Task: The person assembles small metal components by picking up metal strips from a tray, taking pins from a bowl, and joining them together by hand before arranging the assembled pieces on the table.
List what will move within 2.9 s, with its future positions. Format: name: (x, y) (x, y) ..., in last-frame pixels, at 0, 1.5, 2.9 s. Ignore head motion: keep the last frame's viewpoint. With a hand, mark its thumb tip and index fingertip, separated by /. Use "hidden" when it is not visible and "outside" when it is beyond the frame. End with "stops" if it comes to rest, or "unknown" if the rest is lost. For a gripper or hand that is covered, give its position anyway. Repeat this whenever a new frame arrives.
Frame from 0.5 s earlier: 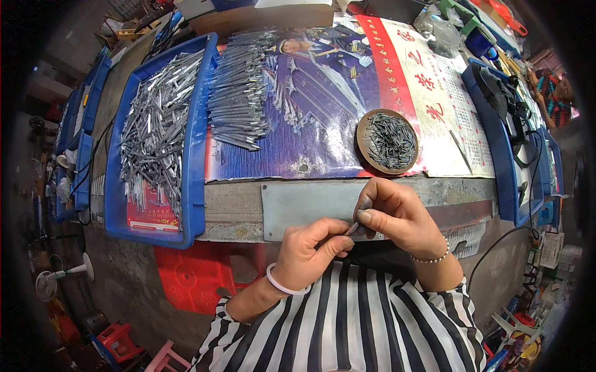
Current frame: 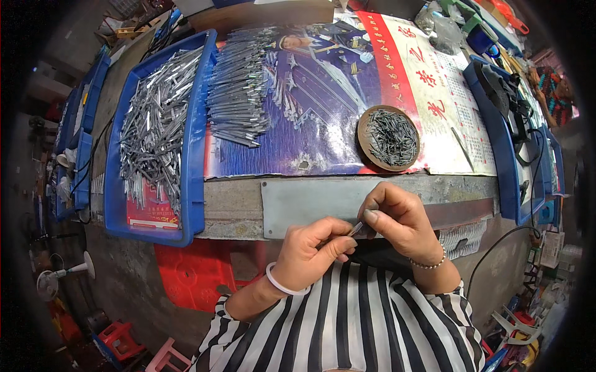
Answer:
left hand: (350, 240)/(350, 236) (237, 84)/(239, 77) (176, 201)/(173, 197)
right hand: (369, 212)/(369, 214) (386, 218)/(392, 216) (404, 203)/(407, 206)

